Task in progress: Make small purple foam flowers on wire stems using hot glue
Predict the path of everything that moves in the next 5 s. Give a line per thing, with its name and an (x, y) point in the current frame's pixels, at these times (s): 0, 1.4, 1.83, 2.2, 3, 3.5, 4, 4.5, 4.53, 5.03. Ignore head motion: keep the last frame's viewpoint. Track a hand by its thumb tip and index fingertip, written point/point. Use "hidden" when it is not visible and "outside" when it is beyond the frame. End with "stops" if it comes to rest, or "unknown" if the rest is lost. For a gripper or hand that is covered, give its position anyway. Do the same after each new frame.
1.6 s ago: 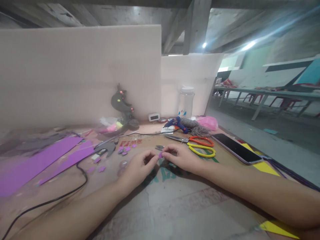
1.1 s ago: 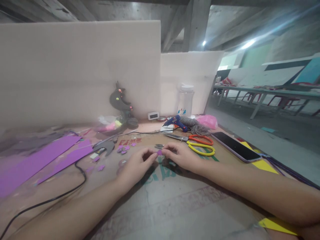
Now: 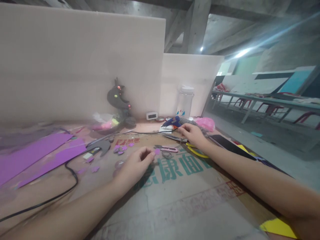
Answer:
blue hot glue gun: (173, 122) (180, 129) (182, 150) stops
right hand: (179, 129)/(181, 133) (176, 137)/(176, 138) (179, 156)/(181, 155) (178, 157)/(181, 156) (177, 157)/(179, 157) (177, 157)/(180, 158) (177, 157)/(181, 156) (177, 155)/(180, 154) (177, 155)/(180, 154) (177, 155)/(183, 156)

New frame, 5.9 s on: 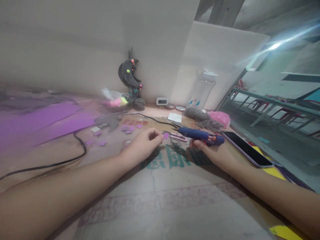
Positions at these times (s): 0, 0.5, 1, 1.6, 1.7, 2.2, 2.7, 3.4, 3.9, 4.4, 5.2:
small purple foam flower: (166, 136) (167, 137) (167, 138) (166, 137) (166, 137) (167, 136) (167, 137) (170, 135) (169, 138) (158, 127) (166, 133)
blue hot glue gun: (200, 135) (192, 107) (189, 109) (186, 112) stops
small pink craft knife: (177, 138) (177, 138) (177, 138) (177, 138) (177, 138) (177, 136) (167, 129) (169, 129) stops
gray yarn strand: hidden (177, 143) (177, 143) (177, 143) (177, 143) (177, 143) (177, 143) (174, 141) (174, 144) (209, 129) (216, 131)
left hand: (164, 136)/(161, 142) (165, 138)/(162, 143) (165, 138)/(161, 144) (163, 137)/(160, 143) (163, 137)/(160, 143) (166, 138)/(161, 143) (165, 138)/(161, 144) (171, 136)/(166, 140) (169, 138)/(165, 143) (156, 129)/(154, 134) (168, 132)/(163, 140)
right hand: (193, 138)/(195, 143) (190, 112)/(191, 112) unknown

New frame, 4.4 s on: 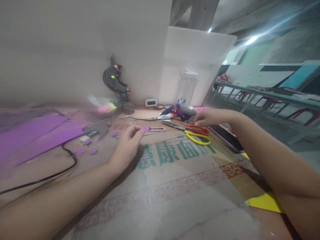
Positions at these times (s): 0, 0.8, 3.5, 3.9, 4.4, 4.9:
small purple foam flower: (146, 129) (153, 133) (151, 132) (139, 120) (133, 118) hidden
gray yarn strand: (194, 124) (188, 126) hidden (192, 57) (161, 42) (162, 43)
left hand: (144, 130)/(142, 136) (154, 132)/(151, 140) (152, 134)/(151, 138) (141, 122)/(142, 125) (133, 119)/(134, 122) unknown
right hand: (193, 126)/(198, 127) (197, 100)/(190, 108) unknown

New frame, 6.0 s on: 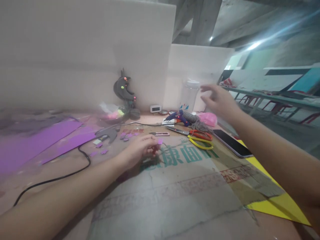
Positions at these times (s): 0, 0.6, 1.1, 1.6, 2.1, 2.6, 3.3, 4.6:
gray yarn strand: (198, 100) (163, 149) (164, 148) (163, 151) (168, 146) stops
right hand: (202, 101)/(200, 94) (168, 162)/(161, 161) (170, 153)/(162, 154) (172, 148)/(167, 150) (167, 142)/(168, 143) (167, 143)/(165, 145) (168, 144)/(169, 147) (169, 143)/(165, 139)

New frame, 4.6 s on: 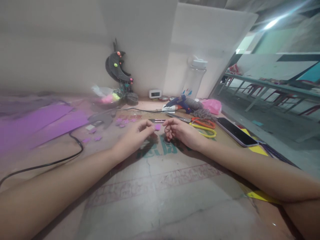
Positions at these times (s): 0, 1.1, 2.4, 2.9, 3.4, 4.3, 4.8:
small purple foam flower: (157, 127) (149, 117) (167, 137) (150, 120) (159, 131) (161, 135) (162, 136)
left hand: (159, 128)/(154, 132) (149, 118)/(147, 123) (166, 136)/(162, 144) (148, 120)/(147, 126) (157, 130)/(155, 136) (158, 135)/(157, 139) (158, 135)/(157, 139)
right hand: (170, 130)/(165, 126) (172, 126)/(163, 124) (166, 133)/(166, 132) (168, 128)/(165, 129) (170, 131)/(166, 134) (167, 136)/(164, 137) (167, 135)/(163, 135)

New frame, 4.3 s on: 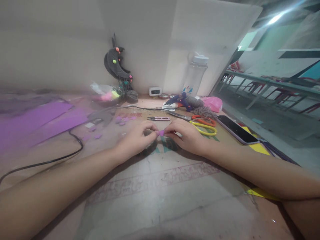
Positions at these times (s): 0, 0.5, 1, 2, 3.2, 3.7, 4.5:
gray yarn strand: (165, 135) (165, 136) (164, 135) (166, 132) (165, 135) (164, 128) (167, 127)
right hand: (167, 133)/(165, 135) (167, 132)/(163, 132) (169, 131)/(165, 132) (169, 131)/(165, 132) (167, 134)/(164, 136) (167, 131)/(163, 131) (167, 133)/(166, 119)

